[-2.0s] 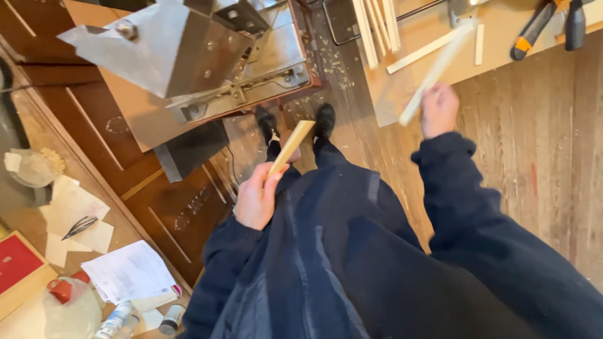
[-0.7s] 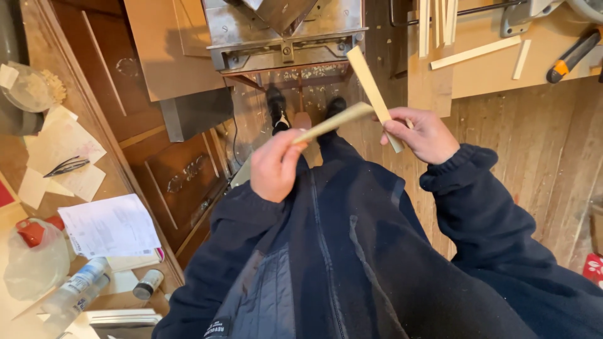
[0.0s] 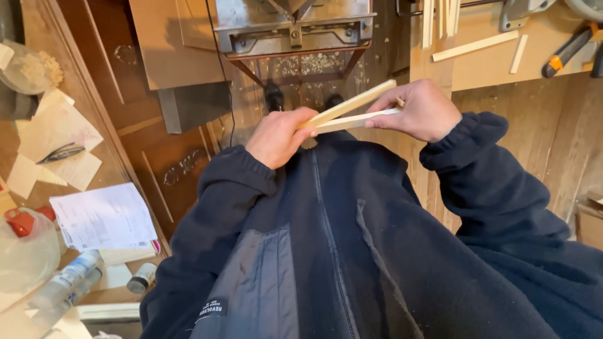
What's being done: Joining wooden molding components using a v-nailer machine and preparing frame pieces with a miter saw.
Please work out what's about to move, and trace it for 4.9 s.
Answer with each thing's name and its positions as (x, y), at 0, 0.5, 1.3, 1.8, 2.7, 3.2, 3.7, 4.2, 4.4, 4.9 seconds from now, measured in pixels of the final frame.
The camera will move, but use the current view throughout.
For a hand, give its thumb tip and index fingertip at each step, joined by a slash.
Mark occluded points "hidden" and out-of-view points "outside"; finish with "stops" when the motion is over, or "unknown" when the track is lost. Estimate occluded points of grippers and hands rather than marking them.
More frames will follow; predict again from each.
mitered yellowish wooden molding strip: (347, 105) (323, 113) (326, 101) (320, 100) (317, 102) (316, 101) (313, 102) (308, 126) (303, 132) (303, 112)
pale mitered wooden molding strip: (353, 121) (323, 120) (317, 109) (311, 107) (308, 109) (308, 108) (305, 109) (298, 129) (293, 131) (303, 101)
small wooden offcut: (400, 102) hidden hidden (344, 131) (340, 129) (340, 128) (338, 127) (392, 93) (389, 93) (408, 131)
left hand: (315, 130)/(317, 123) (312, 115)/(315, 102) (303, 84)/(294, 71) (301, 87)/(292, 79) (298, 89)/(288, 82) (299, 90)/(288, 82) (296, 89)/(285, 83) (306, 113)/(303, 114) (314, 120)/(308, 120) (290, 117)/(288, 97)
right hand: (368, 126)/(374, 117) (340, 129)/(352, 117) (332, 119)/(336, 104) (322, 135)/(337, 100) (327, 134)/(340, 99) (326, 134)/(340, 98) (326, 133)/(339, 96) (329, 116)/(314, 85) (326, 119)/(312, 87) (410, 110)/(400, 97)

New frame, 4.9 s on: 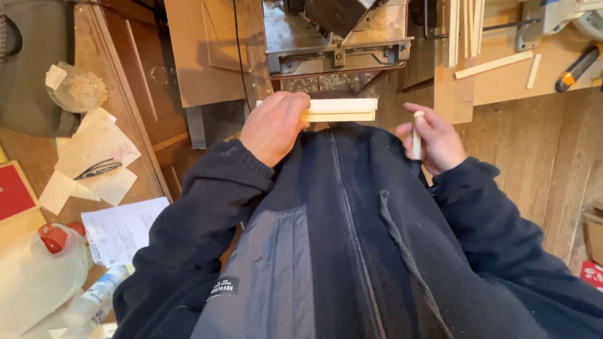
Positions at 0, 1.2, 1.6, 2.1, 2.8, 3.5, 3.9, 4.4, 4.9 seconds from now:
mitered yellowish wooden molding strip: (320, 117) (326, 113) (289, 77) (271, 54) (285, 48) (288, 48) (287, 47) (283, 44) (281, 45)
pale mitered wooden molding strip: (320, 105) (326, 102) (287, 69) (271, 51) (285, 44) (288, 43) (287, 43) (283, 39) (281, 41)
left hand: (307, 122)/(307, 103) (314, 123)/(313, 107) (264, 94)/(261, 76) (254, 62)/(257, 50) (256, 59)/(268, 49) (259, 54)/(271, 45) (260, 56)/(274, 45) stops
right hand: (420, 114)/(408, 103) (349, 115)/(342, 89) (293, 107)/(289, 64) (278, 84)/(284, 33) (285, 64)/(302, 19) (291, 67)/(304, 33) (287, 65)/(301, 31) (281, 69)/(296, 26) (280, 71)/(296, 24)

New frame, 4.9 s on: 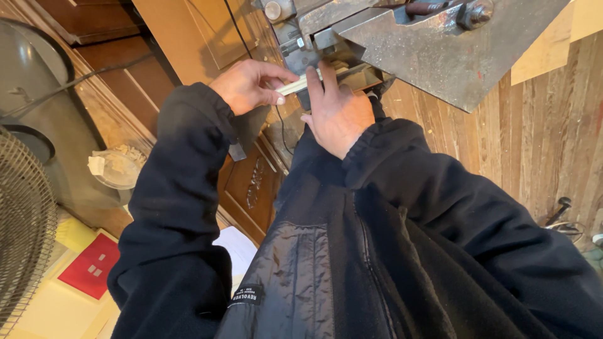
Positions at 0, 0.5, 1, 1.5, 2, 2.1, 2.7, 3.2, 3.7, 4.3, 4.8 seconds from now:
mitered yellowish wooden molding strip: (301, 87) (300, 87) (298, 87) (298, 87) (298, 85) (297, 86) (300, 83) (301, 84) (287, 88) (296, 86) (295, 97)
left hand: (282, 100)/(295, 78) (284, 100)/(295, 77) (284, 99)/(296, 77) (284, 99)/(295, 76) (282, 98)/(296, 73) (282, 98)/(295, 73) (283, 98)/(294, 75) (270, 101)/(276, 85) (246, 112)/(233, 98) (258, 95)/(251, 90) (258, 104)/(252, 102)
right hand: (307, 120)/(315, 68) (304, 120)/(312, 71) (305, 120)/(309, 70) (304, 121)/(308, 70) (303, 121)/(307, 68) (303, 121)/(307, 69) (308, 120)/(311, 68) (315, 123)/(310, 70) (311, 128)/(306, 82) (316, 128)/(312, 84) (314, 136)/(313, 91)

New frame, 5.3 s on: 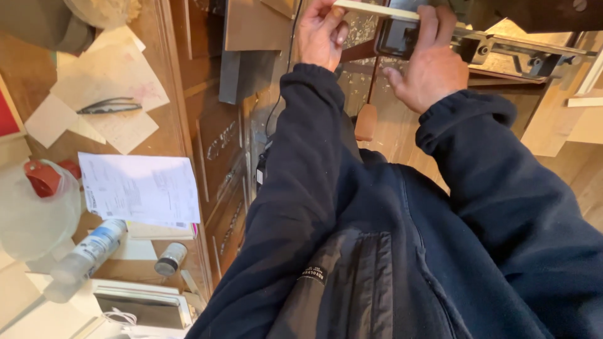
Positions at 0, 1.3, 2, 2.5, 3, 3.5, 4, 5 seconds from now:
mitered yellowish wooden molding strip: (394, 13) (396, 8) (412, 9) (430, 7) (415, 13) (408, 9) (403, 7) (403, 12)
pale mitered wooden molding strip: hidden hidden (413, 4) (432, 2) (416, 7) (408, 4) stops
left hand: (338, 8)/(336, 3) (337, 9)/outside outside (399, 6)/(414, 1) (399, 10)/(413, 7) (378, 9)/(390, 5) (376, 9)/(388, 5) (368, 8)/(375, 5)
right hand: (389, 70)/(430, 9) (388, 68)/(426, 3) (395, 64)/outside (402, 52)/outside (398, 54)/outside (404, 54)/outside (401, 43)/outside (390, 41)/outside

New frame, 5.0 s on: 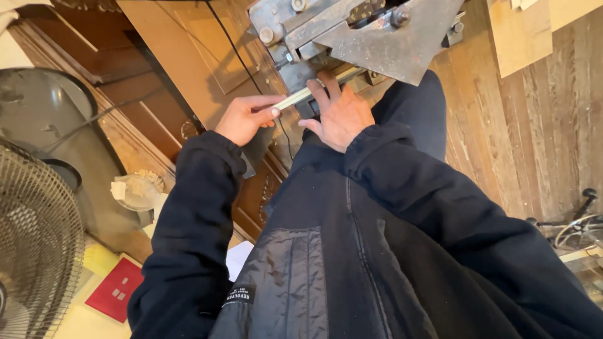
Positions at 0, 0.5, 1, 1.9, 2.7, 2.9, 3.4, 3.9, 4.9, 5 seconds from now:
mitered yellowish wooden molding strip: (303, 96) (303, 95) (305, 92) (304, 91) (210, 133) (222, 155) (296, 190) (361, 210) (382, 226) (388, 234)
pale mitered wooden molding strip: (301, 92) (301, 91) (303, 88) (303, 87) (202, 132) (215, 157) (290, 180) (357, 199) (381, 211) (386, 218)
small wooden offcut: hidden hidden hidden hidden hidden hidden (342, 180) (420, 184) (433, 193) (422, 201)
left hand: (276, 111)/(284, 99) (276, 109)/(283, 98) (279, 105)/(286, 93) (278, 100)/(286, 88) (202, 173)/(216, 158) (224, 195)/(235, 178) (277, 212)/(250, 207) (330, 219)/(309, 227) (347, 225)/(350, 216) (349, 226)/(358, 213)
right hand: (303, 125)/(314, 80) (303, 124)/(313, 80) (303, 121)/(316, 76) (304, 117)/(316, 73) (315, 121)/(315, 89) (328, 113)/(321, 105) (337, 186)/(329, 181) (418, 180)/(404, 173) (418, 206)/(411, 197) (412, 213)/(407, 206)

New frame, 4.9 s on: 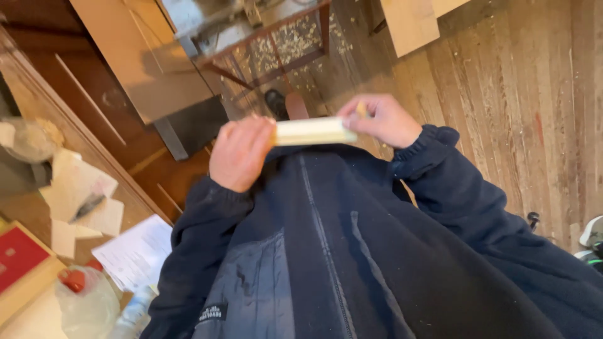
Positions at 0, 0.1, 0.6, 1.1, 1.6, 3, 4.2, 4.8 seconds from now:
mitered yellowish wooden molding strip: (307, 138) (316, 154) (265, 68) (289, 86) (298, 81) (302, 94) (315, 172) (312, 174)
pale mitered wooden molding strip: (307, 127) (316, 144) outside outside outside hidden hidden hidden
long pale wooden molding strip: outside outside outside outside outside (308, 125) (313, 204) (302, 213)
small wooden offcut: (362, 110) (356, 133) (460, 24) outside hidden hidden (357, 111) (332, 145)
left hand: (270, 141)/(269, 121) (274, 147)/(282, 126) (250, 110)/(249, 91) (291, 125)/(283, 117) (307, 115)/(305, 104) (321, 126)/(321, 114) (285, 171)/(287, 155) (287, 171)/(286, 156)
right hand: (347, 125)/(341, 121) (346, 145)/(343, 143) (439, 25)/(436, 25) outside outside (322, 136)/(308, 111) (371, 108)/(356, 104) (345, 146)/(343, 136)

